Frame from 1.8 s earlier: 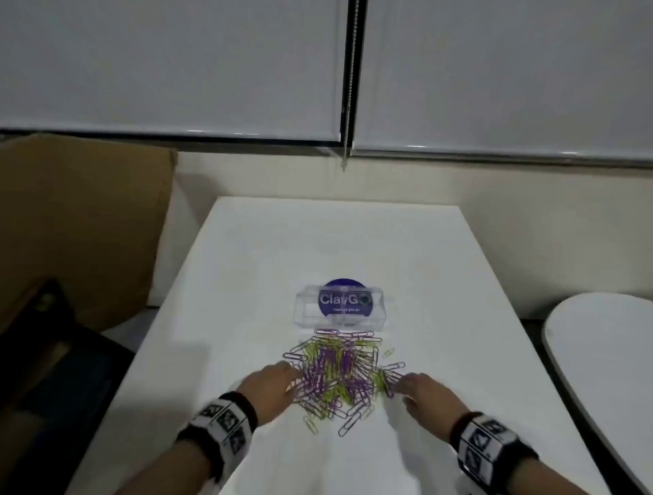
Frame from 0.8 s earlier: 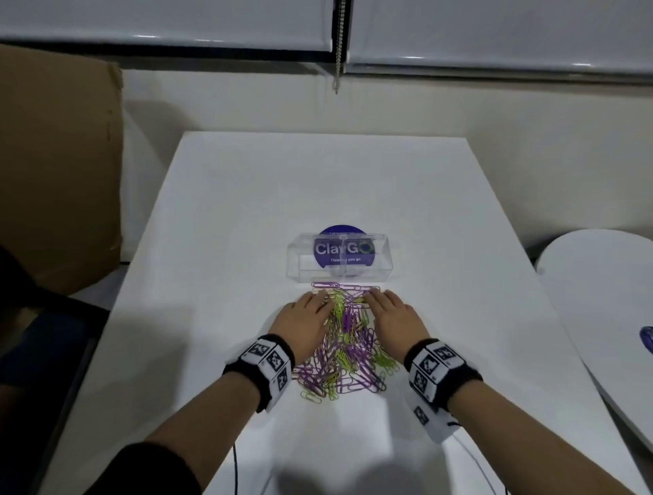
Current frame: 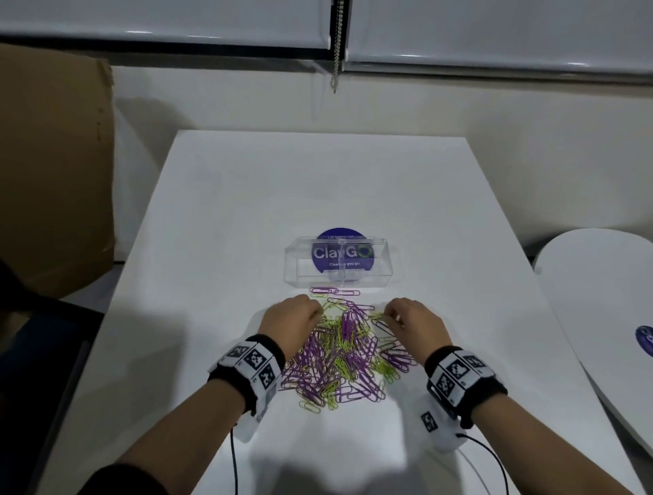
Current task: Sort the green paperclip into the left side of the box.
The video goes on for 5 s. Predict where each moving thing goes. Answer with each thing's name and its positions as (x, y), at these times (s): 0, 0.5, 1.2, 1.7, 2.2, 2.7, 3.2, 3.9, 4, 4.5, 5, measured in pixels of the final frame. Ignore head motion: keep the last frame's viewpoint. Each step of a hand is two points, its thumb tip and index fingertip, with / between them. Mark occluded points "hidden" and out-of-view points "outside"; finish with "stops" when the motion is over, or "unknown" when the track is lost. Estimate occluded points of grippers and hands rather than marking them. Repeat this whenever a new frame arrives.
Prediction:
left hand: (321, 308)/(321, 305) (298, 298)/(305, 295) (334, 321)/(339, 308) (328, 319)/(323, 321) (327, 314)/(331, 316) (339, 332)/(349, 319) (347, 328)/(347, 316) (335, 316)/(336, 321) (331, 313)/(332, 324) (323, 309)/(326, 326) (326, 310)/(319, 336)
right hand: (386, 313)/(387, 313) (402, 314)/(405, 319) (370, 305)/(388, 322) (351, 309)/(358, 321) (368, 317)/(377, 318) (362, 334)/(373, 334) (376, 326)/(376, 316) (387, 326)/(389, 329) (391, 326)/(394, 329) (390, 325)/(385, 326) (410, 362)/(406, 374)

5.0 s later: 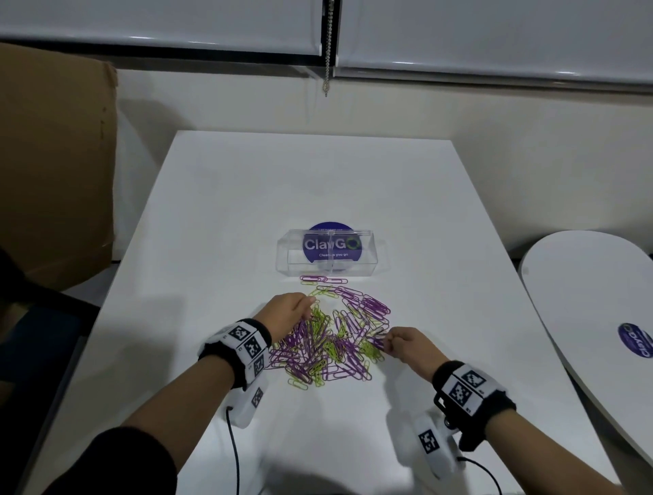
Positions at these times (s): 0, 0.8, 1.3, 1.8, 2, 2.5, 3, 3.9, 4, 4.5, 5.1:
bunch of green paperclips: hidden hidden (318, 307) (286, 246) (290, 235) (296, 245) (301, 254) stops
bunch of green paperclips: (373, 318) (366, 337) (365, 332) (325, 236) (305, 244) (307, 253) (309, 262) stops
left hand: (314, 294)/(307, 317) (322, 314)/(321, 309) (316, 301)/(322, 302) (277, 238)/(289, 243) (280, 227)/(291, 234) (325, 248)/(325, 252) (307, 285)/(313, 278) (306, 290)/(315, 290) (307, 290)/(318, 285) (323, 285)/(315, 290) (337, 296)/(333, 291)
right hand: (392, 342)/(388, 352) (365, 336)/(374, 329) (367, 331)/(369, 328) (325, 233)/(330, 232) (309, 245)/(306, 242) (346, 283)/(341, 283) (343, 327)/(330, 312) (330, 300)/(340, 298) (334, 295)/(340, 295) (364, 281)/(358, 280) (357, 304)/(361, 300)

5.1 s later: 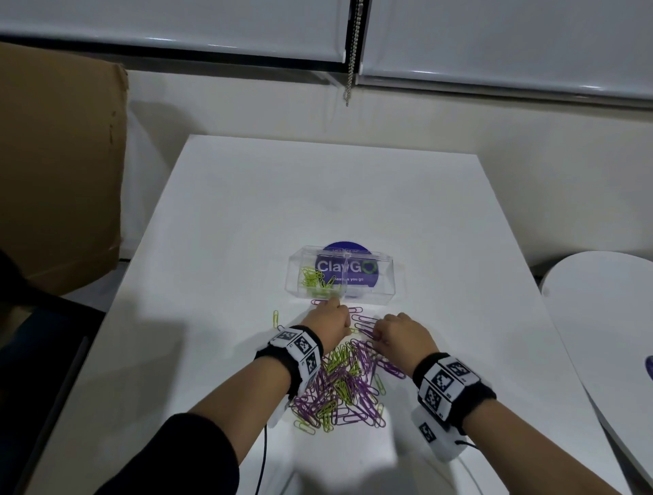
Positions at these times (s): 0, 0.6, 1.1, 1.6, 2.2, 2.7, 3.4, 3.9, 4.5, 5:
small bunch of green paperclips: hidden hidden (324, 340) hidden hidden (310, 336) (300, 324) (298, 318) (283, 344) hidden
left hand: (351, 327)/(346, 320) (326, 323)/(333, 320) (326, 344)/(325, 332) (321, 319)/(314, 321) (307, 316)/(309, 298) (318, 346)/(313, 336) (313, 331)/(311, 328) (298, 316)/(308, 323) (292, 355)/(288, 339) (287, 334)/(288, 339)
right hand: (372, 337)/(376, 333) (384, 327)/(375, 319) (346, 361)/(343, 353) (378, 337)/(379, 333) (354, 351)/(344, 337) (340, 365)/(327, 336) (347, 340)/(346, 338) (359, 327)/(356, 336) (345, 355)/(349, 345) (349, 343)/(352, 346)

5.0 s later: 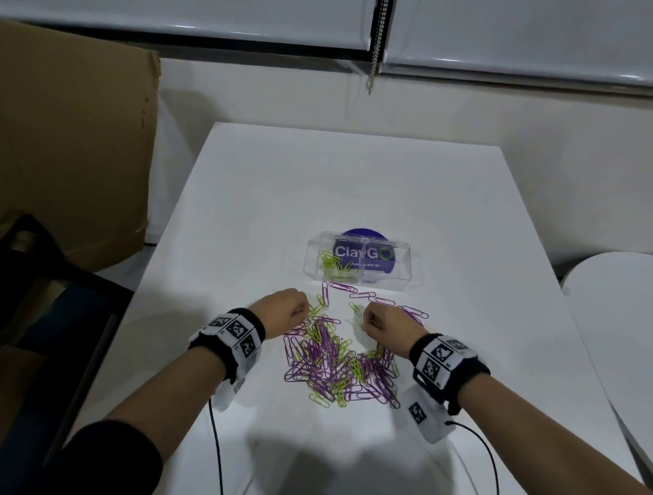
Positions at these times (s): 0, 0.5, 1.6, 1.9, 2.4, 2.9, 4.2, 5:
left hand: (305, 312)/(305, 318) (292, 306)/(308, 311) (311, 313)/(313, 312) (302, 305)/(309, 310) (307, 307)/(303, 309) (311, 298)/(304, 311) (301, 315)/(286, 301) (293, 308)/(270, 312)
right hand: (364, 324)/(367, 327) (381, 315)/(375, 327) (371, 325)/(375, 328) (382, 327)/(370, 332) (369, 352)/(368, 344) (381, 325)/(366, 324) (356, 314)/(376, 310) (373, 302)/(378, 306)

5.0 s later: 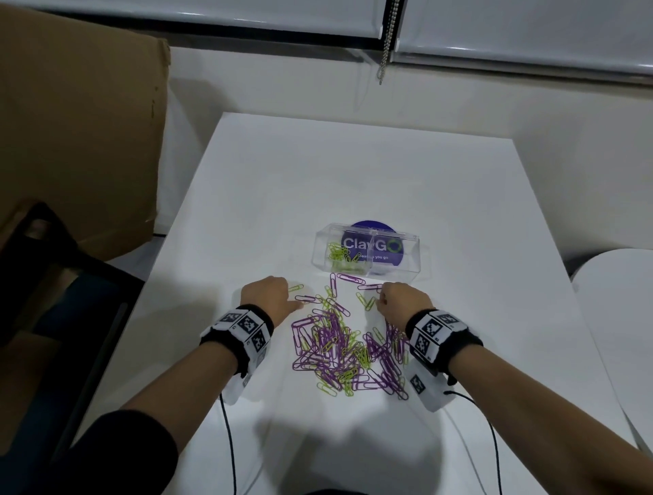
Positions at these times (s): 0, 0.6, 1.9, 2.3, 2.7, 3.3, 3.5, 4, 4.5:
left hand: (302, 298)/(279, 302) (300, 299)/(291, 305) (365, 242)/(361, 243) (300, 253)/(299, 254) (301, 288)/(297, 287) (322, 293)/(327, 291) (326, 302)/(330, 289) (323, 299)/(321, 299) (313, 283)/(321, 286)
right hand: (381, 294)/(385, 298) (363, 300)/(369, 305) (368, 283)/(364, 285) (364, 280)/(353, 279) (359, 290)/(365, 289) (361, 293)/(359, 282) (356, 291)/(356, 284) (373, 294)/(367, 290) (346, 306)/(349, 303)

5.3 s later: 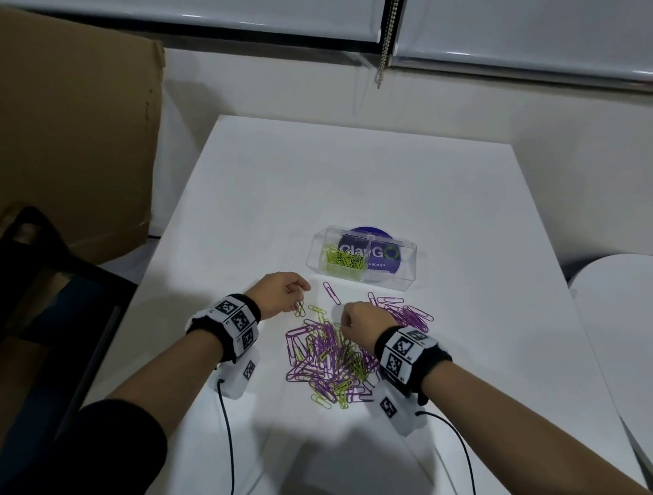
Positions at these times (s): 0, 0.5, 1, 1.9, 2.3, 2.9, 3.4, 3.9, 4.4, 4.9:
left hand: (299, 292)/(309, 289) (317, 274)/(319, 276) (308, 309)/(294, 301) (334, 330)/(341, 318) (338, 323)/(334, 319) (335, 325)/(345, 318) (351, 330)/(346, 317) (341, 315)/(349, 318) (335, 312)/(338, 320) (343, 313)/(330, 324)
right hand: (343, 322)/(345, 323) (363, 313)/(351, 318) (343, 349)/(344, 344) (347, 345)/(353, 325) (348, 342)/(353, 327) (348, 337)/(349, 319) (358, 338)/(359, 329) (378, 320)/(373, 334) (362, 357)/(373, 353) (369, 346)/(380, 352)

